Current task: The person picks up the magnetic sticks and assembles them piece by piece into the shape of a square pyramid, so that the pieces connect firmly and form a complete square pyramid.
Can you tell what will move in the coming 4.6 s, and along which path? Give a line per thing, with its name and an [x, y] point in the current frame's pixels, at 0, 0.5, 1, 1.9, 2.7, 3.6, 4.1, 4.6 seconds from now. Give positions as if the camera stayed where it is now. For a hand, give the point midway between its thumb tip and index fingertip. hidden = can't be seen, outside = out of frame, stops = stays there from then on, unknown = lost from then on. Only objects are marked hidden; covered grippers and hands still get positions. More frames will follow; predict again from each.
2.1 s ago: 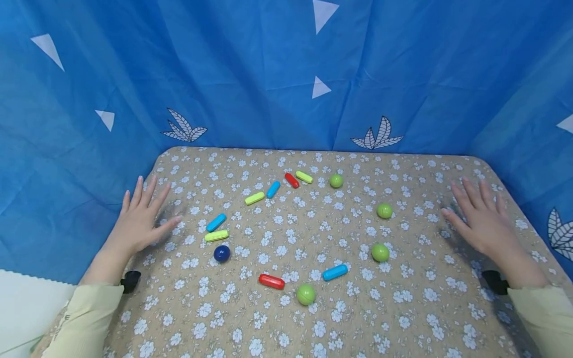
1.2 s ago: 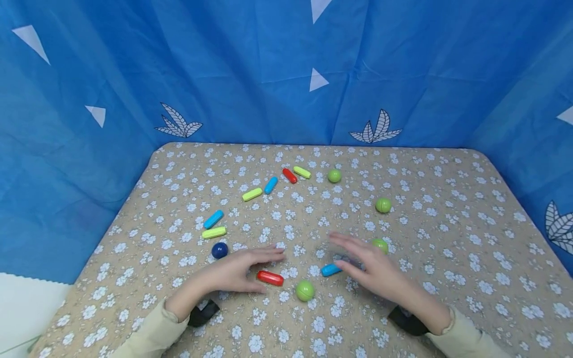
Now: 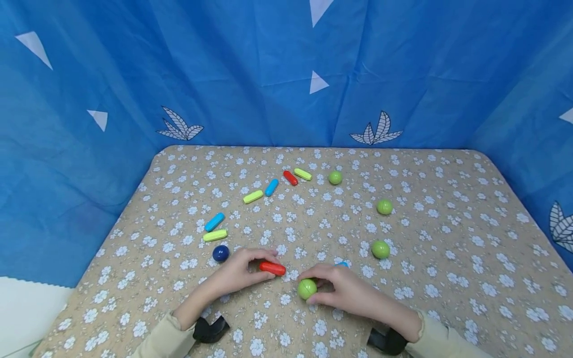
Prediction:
red magnetic stick: [273, 267] [287, 234] [295, 231] [301, 234] [301, 234] [302, 237] [301, 238] hidden
green magnetic ball: [307, 288] [323, 241] [321, 230] [320, 234] [321, 234] [321, 236] [321, 236] hidden
left hand: [277, 274] [291, 238] [299, 234] [298, 237] [296, 237] [323, 160] [341, 176] [338, 180]
right hand: [301, 293] [318, 242] [319, 231] [318, 234] stops

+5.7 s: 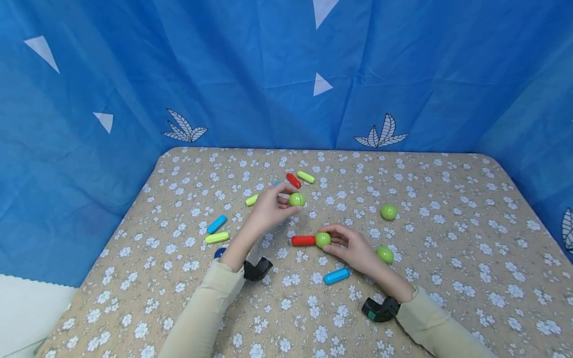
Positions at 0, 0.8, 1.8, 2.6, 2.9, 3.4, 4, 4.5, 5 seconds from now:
red magnetic stick: [304, 241] [305, 236] [313, 226] [316, 229] stops
green magnetic ball: [323, 240] [325, 237] [320, 242] [314, 248] stops
green magnetic ball: [297, 201] [286, 233] [306, 209] [317, 213] stops
left hand: [299, 202] [289, 235] [308, 208] [314, 217] [309, 229] [313, 248] [283, 212] [282, 171] [295, 182]

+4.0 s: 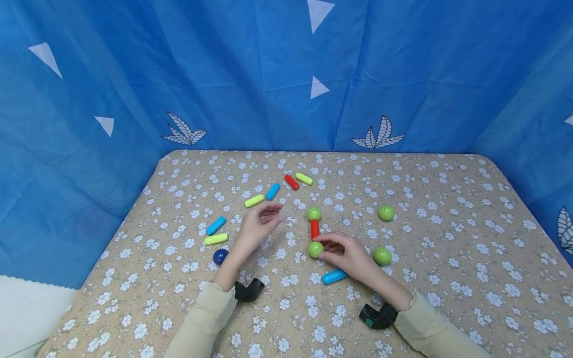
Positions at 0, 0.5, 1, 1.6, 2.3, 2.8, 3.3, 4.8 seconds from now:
red magnetic stick: [292, 182] [292, 182] [292, 183] [291, 185] [293, 210] [297, 213] stops
left hand: [281, 213] [280, 173] [293, 184] [289, 187] [292, 212] [297, 216] [293, 215] [289, 215]

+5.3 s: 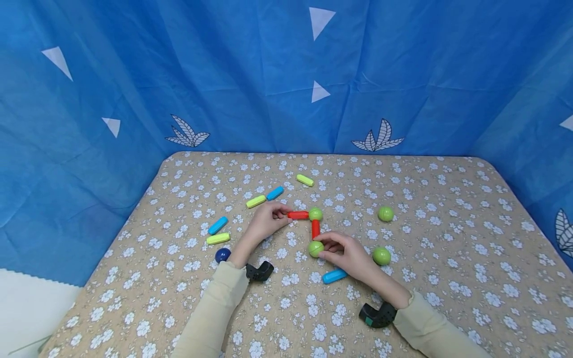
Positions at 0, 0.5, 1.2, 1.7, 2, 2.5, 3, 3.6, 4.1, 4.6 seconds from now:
green magnetic ball: [381, 256] [381, 256] [381, 256] [378, 255] [375, 247] [340, 213] [291, 207] [283, 213] stops
left hand: [291, 217] [290, 215] [290, 214] [321, 248] [324, 250] stops

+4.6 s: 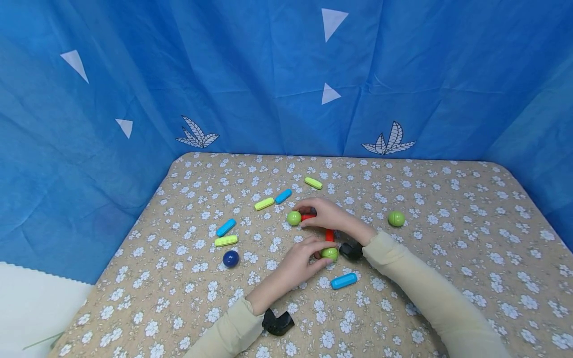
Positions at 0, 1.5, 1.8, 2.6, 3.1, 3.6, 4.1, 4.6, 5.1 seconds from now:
red magnetic stick: [329, 236] [327, 242] [322, 243] [318, 247] stops
green magnetic ball: [330, 255] [312, 253] [305, 250] [299, 247] stops
green magnetic ball: hidden [341, 233] [340, 236] [338, 247] stops
red magnetic stick: [308, 218] [325, 216] [331, 224] [334, 229] stops
green magnetic ball: [295, 218] [314, 208] [320, 208] [329, 213] stops
left hand: [336, 254] [319, 256] [310, 251] [303, 247] stops
right hand: [295, 218] [315, 209] [320, 208] [330, 212] [331, 212] [333, 213] [333, 212] [347, 234] [350, 286]

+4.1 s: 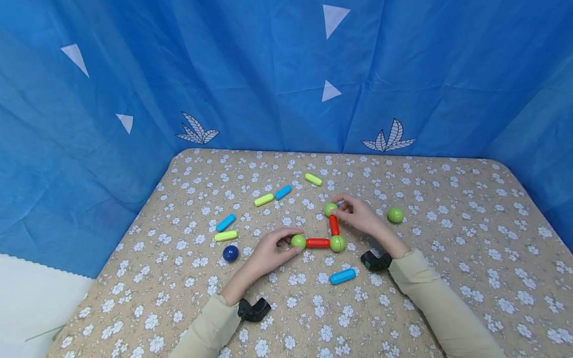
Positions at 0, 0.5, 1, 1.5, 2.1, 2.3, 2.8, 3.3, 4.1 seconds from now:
blue magnetic stick: [343, 275] [343, 275] [343, 276] [341, 256] [310, 204] [310, 207] [315, 211] stops
right hand: [333, 209] [346, 231] [349, 281] [345, 256] [315, 207] [315, 211] [319, 214] [319, 212] [327, 210]

